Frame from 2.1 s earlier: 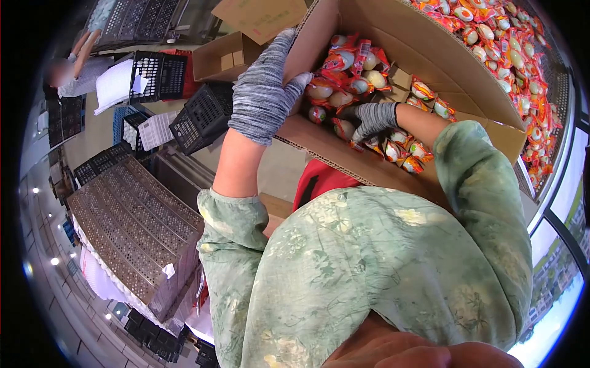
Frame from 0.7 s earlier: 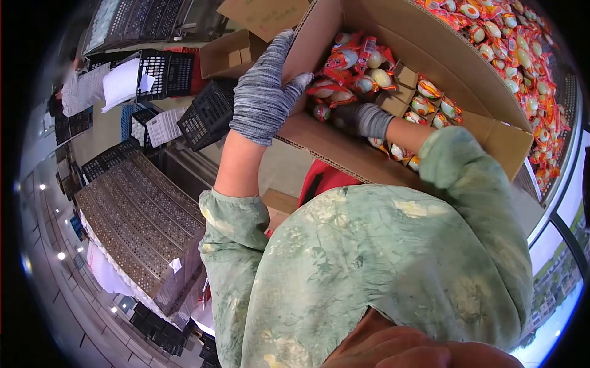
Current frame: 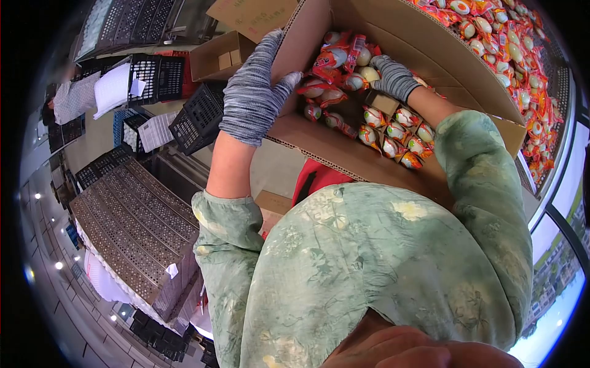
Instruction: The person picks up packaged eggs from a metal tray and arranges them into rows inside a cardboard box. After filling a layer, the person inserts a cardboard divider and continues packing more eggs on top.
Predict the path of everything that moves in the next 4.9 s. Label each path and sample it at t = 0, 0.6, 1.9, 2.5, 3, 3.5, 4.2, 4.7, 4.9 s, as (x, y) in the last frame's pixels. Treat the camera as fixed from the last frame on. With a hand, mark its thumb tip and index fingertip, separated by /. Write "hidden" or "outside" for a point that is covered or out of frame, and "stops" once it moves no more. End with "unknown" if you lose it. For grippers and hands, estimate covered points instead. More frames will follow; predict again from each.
egg in red-orange wrapper: (369, 75) (376, 88) (378, 105) stops
egg in red-orange wrapper: (363, 56) (363, 56) (363, 56) (357, 65) (386, 92) (389, 95) (386, 91) (384, 85) (386, 86)
right hand: (372, 86)/(373, 64) (381, 100)/(380, 80) (382, 107)/(376, 96) (361, 67)/(361, 50) (392, 76)/(391, 70) (401, 103)/(390, 81) (392, 91)/(387, 79) (388, 93)/(387, 78) (386, 83)/(391, 70)

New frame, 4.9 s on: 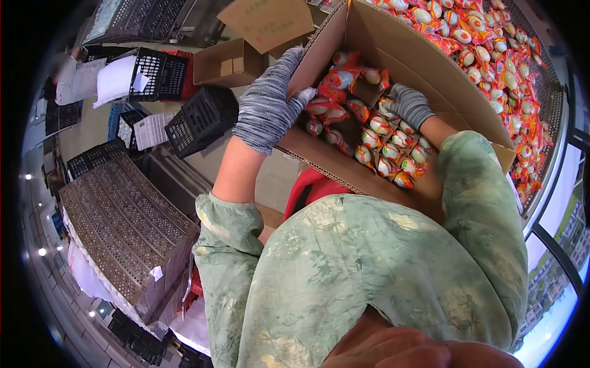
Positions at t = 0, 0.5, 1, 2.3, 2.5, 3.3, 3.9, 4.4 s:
egg in red-orange wrapper: (371, 76) (375, 81) (386, 106) (389, 95) (389, 93) hidden hidden hidden
egg in red-orange wrapper: (359, 110) (359, 110) (359, 110) (359, 110) (359, 110) (380, 99) (377, 98) (379, 88)
right hand: (386, 105)/(392, 93) (388, 84)/(387, 77) (395, 110)/(395, 98) (396, 94)/(393, 88) (393, 97)/(389, 90) (391, 94)/(396, 87) (380, 110)/(373, 91) (378, 91)/(375, 76)

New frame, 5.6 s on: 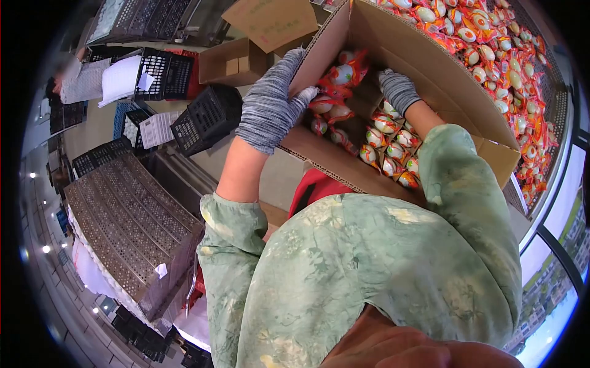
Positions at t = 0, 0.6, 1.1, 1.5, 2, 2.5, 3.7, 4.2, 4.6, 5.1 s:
bluish egg in red-orange wrapper: (342, 75) (338, 74) (336, 76) (345, 96) (339, 99) (342, 97) (367, 91) stops
left hand: (314, 89)/(299, 52) (312, 89)/(300, 53) (311, 88)/(299, 51) (318, 98)/(328, 83) (321, 92)/(317, 72) (313, 88)/(319, 75) (314, 93)/(321, 67) stops
right hand: (384, 79)/(381, 74) (340, 80)/(333, 62) (344, 86)/(333, 64) (340, 110)/(346, 79) (344, 113)/(331, 76) (344, 117)/(340, 77) (369, 98)/(362, 90) (356, 85)/(351, 76) (367, 90)/(353, 81) (365, 112)/(356, 101)

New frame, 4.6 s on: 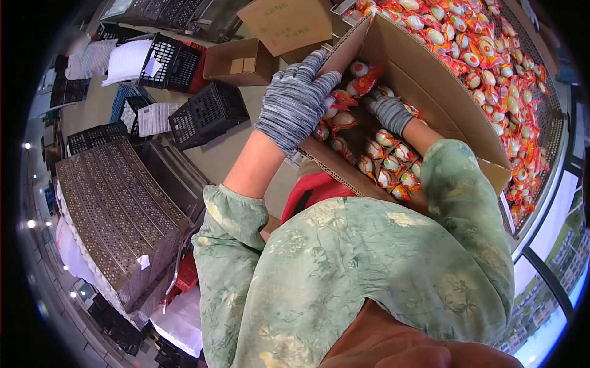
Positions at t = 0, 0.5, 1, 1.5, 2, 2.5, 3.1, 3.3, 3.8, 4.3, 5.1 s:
large open cardboard box: (396, 121) (396, 121) (395, 121) (393, 122) (395, 122) (397, 120) (399, 122) (398, 122) (400, 122) (399, 121) (410, 121)
egg in red-orange wrapper: (343, 120) (343, 120) (367, 116) (370, 123) (364, 119) stops
right hand: (371, 102)/(359, 93) (368, 123)/(360, 111) (372, 120)/(367, 109) (369, 128)/(372, 109) (360, 120)/(368, 108) (335, 141)/(327, 127) (362, 132)/(357, 130) (355, 134)/(349, 129) (343, 159)/(349, 153) (345, 154)/(345, 146) (338, 148)/(329, 138)

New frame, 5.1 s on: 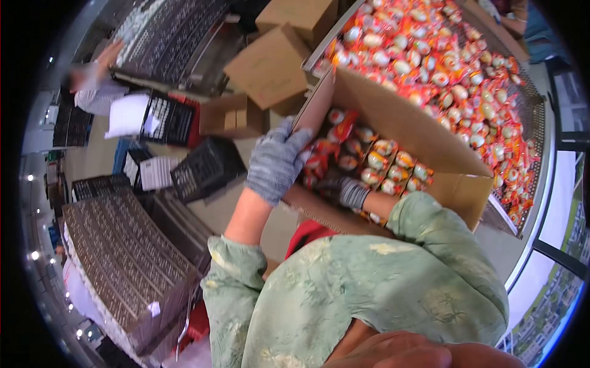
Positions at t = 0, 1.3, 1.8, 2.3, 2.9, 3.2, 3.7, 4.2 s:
large open cardboard box: (380, 161) (380, 162) (381, 161) (370, 163) stops
egg in red-orange wrapper: hidden hidden hidden (318, 151) (318, 151) (321, 142) (349, 197) (354, 204)
right hand: (327, 193)/(318, 186) (331, 199)/(330, 194) (335, 187)/(333, 182) (338, 195)/(339, 186) (333, 158)/(333, 145) (335, 137)/(338, 128) (349, 196)/(352, 196) (357, 209)/(358, 194)

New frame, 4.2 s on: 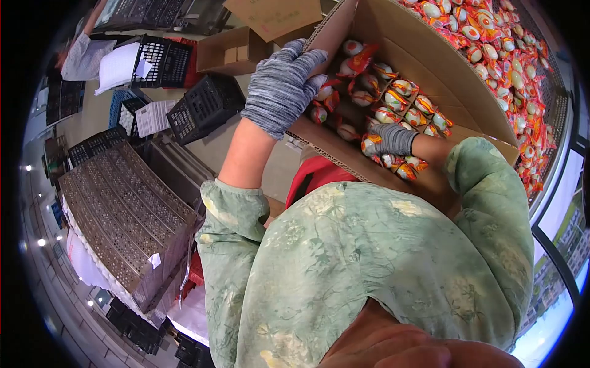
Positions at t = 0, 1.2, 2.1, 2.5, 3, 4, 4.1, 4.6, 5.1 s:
egg in red-orange wrapper: (371, 144) (350, 114) (355, 113) stops
egg in red-orange wrapper: (324, 92) (324, 92) (330, 84) (375, 119) (383, 110) stops
right hand: (370, 150)/(372, 134) (346, 109)/(344, 96) (329, 88)/(323, 78) (392, 129)/(387, 122) (312, 114)/(309, 108) (336, 96)/(330, 91) (334, 95)/(329, 87) (324, 108)/(314, 96) (367, 59)/(361, 47)

